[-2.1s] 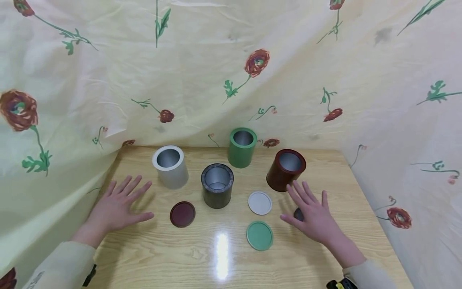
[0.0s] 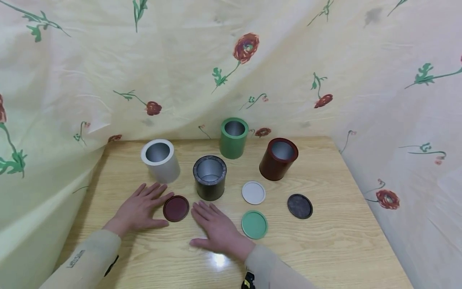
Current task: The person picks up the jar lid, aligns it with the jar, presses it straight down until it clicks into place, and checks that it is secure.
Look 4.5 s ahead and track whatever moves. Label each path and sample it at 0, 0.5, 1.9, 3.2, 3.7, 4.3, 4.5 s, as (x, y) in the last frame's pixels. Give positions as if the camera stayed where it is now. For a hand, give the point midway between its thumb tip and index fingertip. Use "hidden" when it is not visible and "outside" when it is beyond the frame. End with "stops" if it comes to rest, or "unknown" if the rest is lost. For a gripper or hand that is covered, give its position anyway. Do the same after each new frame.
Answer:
dark red round lid: (176, 209) (176, 209) (170, 218) (154, 216) (149, 211) (168, 185) (183, 174)
left hand: (178, 208) (178, 212) (172, 218) (156, 217) (151, 212) (168, 186) (183, 175)
right hand: (198, 226) (196, 223) (186, 219) (170, 214) (168, 208) (186, 184) (201, 173)

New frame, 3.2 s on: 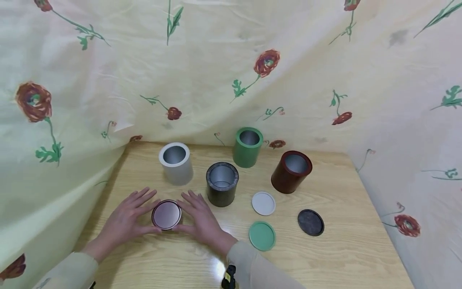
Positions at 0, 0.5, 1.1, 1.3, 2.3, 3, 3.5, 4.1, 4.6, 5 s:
dark red round lid: (167, 215) (163, 210) (183, 186) (198, 176) (263, 154) (297, 154) (301, 155) (297, 162) stops
left hand: (168, 217) (165, 211) (182, 187) (198, 178) (264, 155) (297, 154) (302, 155) (301, 161) stops
right hand: (182, 215) (180, 209) (199, 187) (214, 178) (280, 158) (315, 158) (318, 158) (315, 163) stops

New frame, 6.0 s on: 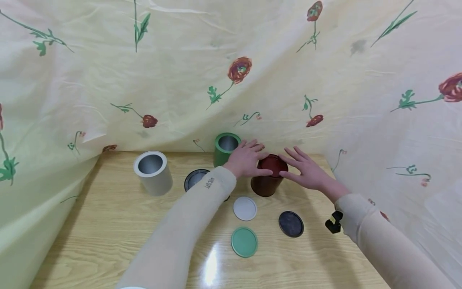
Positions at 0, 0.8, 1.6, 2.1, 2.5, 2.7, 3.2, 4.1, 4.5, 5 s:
left hand: (278, 163) (278, 164) (278, 165) (269, 169) (262, 188) (261, 201) (257, 218) (250, 215) stops
right hand: (289, 165) (287, 166) (289, 164) (293, 174) (293, 192) (290, 203) (282, 215) (274, 218) (271, 219) (269, 220)

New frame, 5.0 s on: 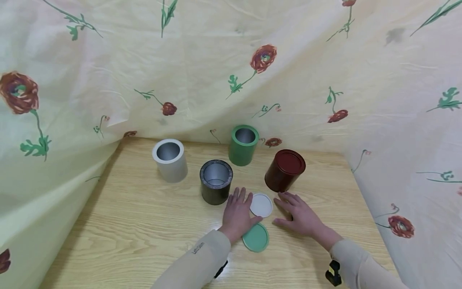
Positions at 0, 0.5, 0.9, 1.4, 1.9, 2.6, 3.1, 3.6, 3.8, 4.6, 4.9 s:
white round lid: (261, 206) (263, 208) (264, 210) (265, 211) (272, 208) (289, 197) (281, 174) (267, 158) (259, 154) (223, 143) (210, 141)
left hand: (264, 206) (265, 208) (266, 211) (268, 212) (274, 209) (290, 196) (283, 174) (269, 158) (262, 154) (224, 145) (211, 144)
right hand: (282, 210) (281, 211) (280, 212) (280, 212) (287, 210) (307, 199) (301, 178) (287, 161) (280, 157) (241, 146) (228, 144)

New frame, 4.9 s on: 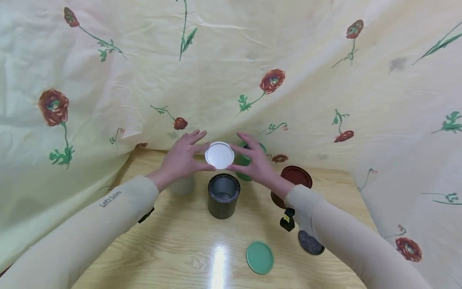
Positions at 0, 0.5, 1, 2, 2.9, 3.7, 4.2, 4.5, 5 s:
white round lid: (219, 155) (200, 151) (185, 149) (177, 157) (176, 162) (178, 163) stops
left hand: (220, 157) (200, 153) (185, 152) (177, 157) (178, 163) stops
right hand: (236, 158) (217, 153) (202, 151) (192, 156) (192, 162) stops

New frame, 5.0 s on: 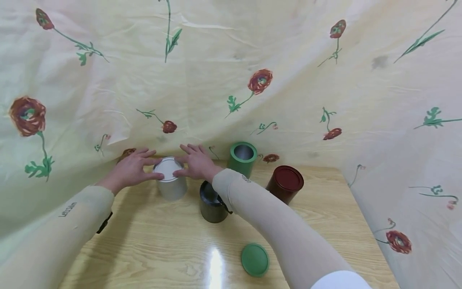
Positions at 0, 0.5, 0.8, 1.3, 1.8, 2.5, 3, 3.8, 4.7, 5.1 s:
left hand: (170, 169) (170, 170) (171, 170) (170, 169) (174, 160) (206, 172) (235, 192) (262, 231) (254, 249) (254, 253)
right hand: (181, 167) (182, 167) (181, 168) (182, 166) (190, 162) (235, 170) (258, 186) (275, 217) (273, 236) (272, 241)

